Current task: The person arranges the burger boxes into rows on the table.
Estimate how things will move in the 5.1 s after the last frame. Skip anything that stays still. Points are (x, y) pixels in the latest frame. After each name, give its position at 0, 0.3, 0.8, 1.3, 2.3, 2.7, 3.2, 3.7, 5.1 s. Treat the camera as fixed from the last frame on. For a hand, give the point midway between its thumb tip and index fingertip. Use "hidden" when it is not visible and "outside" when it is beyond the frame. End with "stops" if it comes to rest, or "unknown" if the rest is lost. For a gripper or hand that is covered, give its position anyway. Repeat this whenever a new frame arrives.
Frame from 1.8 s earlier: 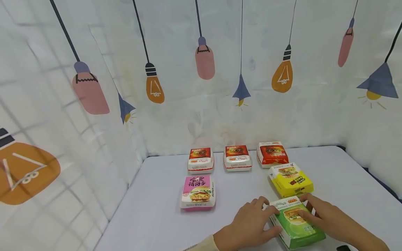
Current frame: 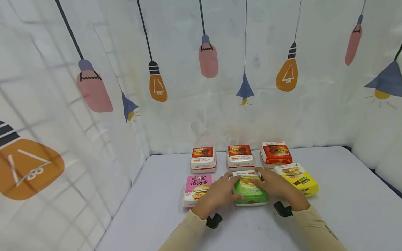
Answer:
left hand: (238, 190) (237, 190) (235, 190) (234, 189) (230, 186) (234, 187) (237, 189) (237, 188) (230, 186)
right hand: (248, 178) (250, 179) (249, 181) (250, 182) (252, 184) (252, 185) (252, 185) (249, 180) (252, 185)

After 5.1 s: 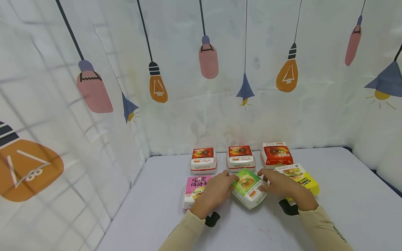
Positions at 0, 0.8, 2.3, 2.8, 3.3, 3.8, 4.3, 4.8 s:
left hand: (230, 187) (235, 186) (235, 186) (250, 184) (281, 180) (291, 190) (290, 192) (289, 194)
right hand: (253, 186) (251, 185) (252, 182) (286, 165) (301, 166) (298, 170) (300, 171) (303, 174)

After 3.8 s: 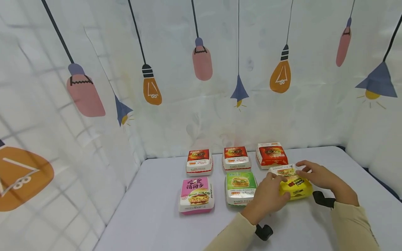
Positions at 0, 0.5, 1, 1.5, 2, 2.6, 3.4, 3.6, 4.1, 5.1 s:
right hand: (293, 170) (295, 171) (298, 173) (298, 174) (300, 176) (296, 176) (294, 174) (295, 174) stops

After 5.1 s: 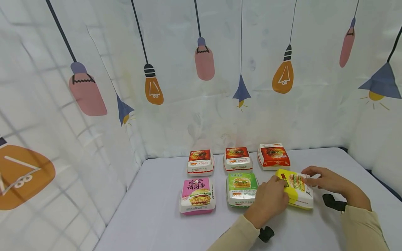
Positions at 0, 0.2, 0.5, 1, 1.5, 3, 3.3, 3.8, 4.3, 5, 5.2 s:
left hand: (283, 192) (282, 192) (283, 193) (289, 196) (286, 194) (286, 193) (282, 186) (260, 155) (262, 148) (268, 163) (268, 164)
right hand: (299, 178) (300, 179) (301, 180) (298, 177) (297, 177) (298, 175) (301, 170) (295, 153) (283, 148) (276, 152) (276, 152)

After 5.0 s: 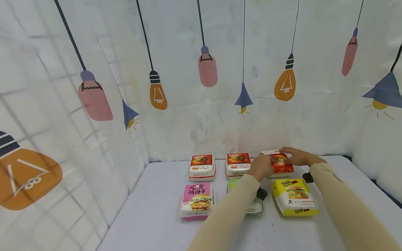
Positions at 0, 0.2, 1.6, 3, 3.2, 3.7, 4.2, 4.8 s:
right hand: (278, 158) (278, 158) (284, 163) (282, 164) (281, 163) (279, 162) (279, 164) (281, 165)

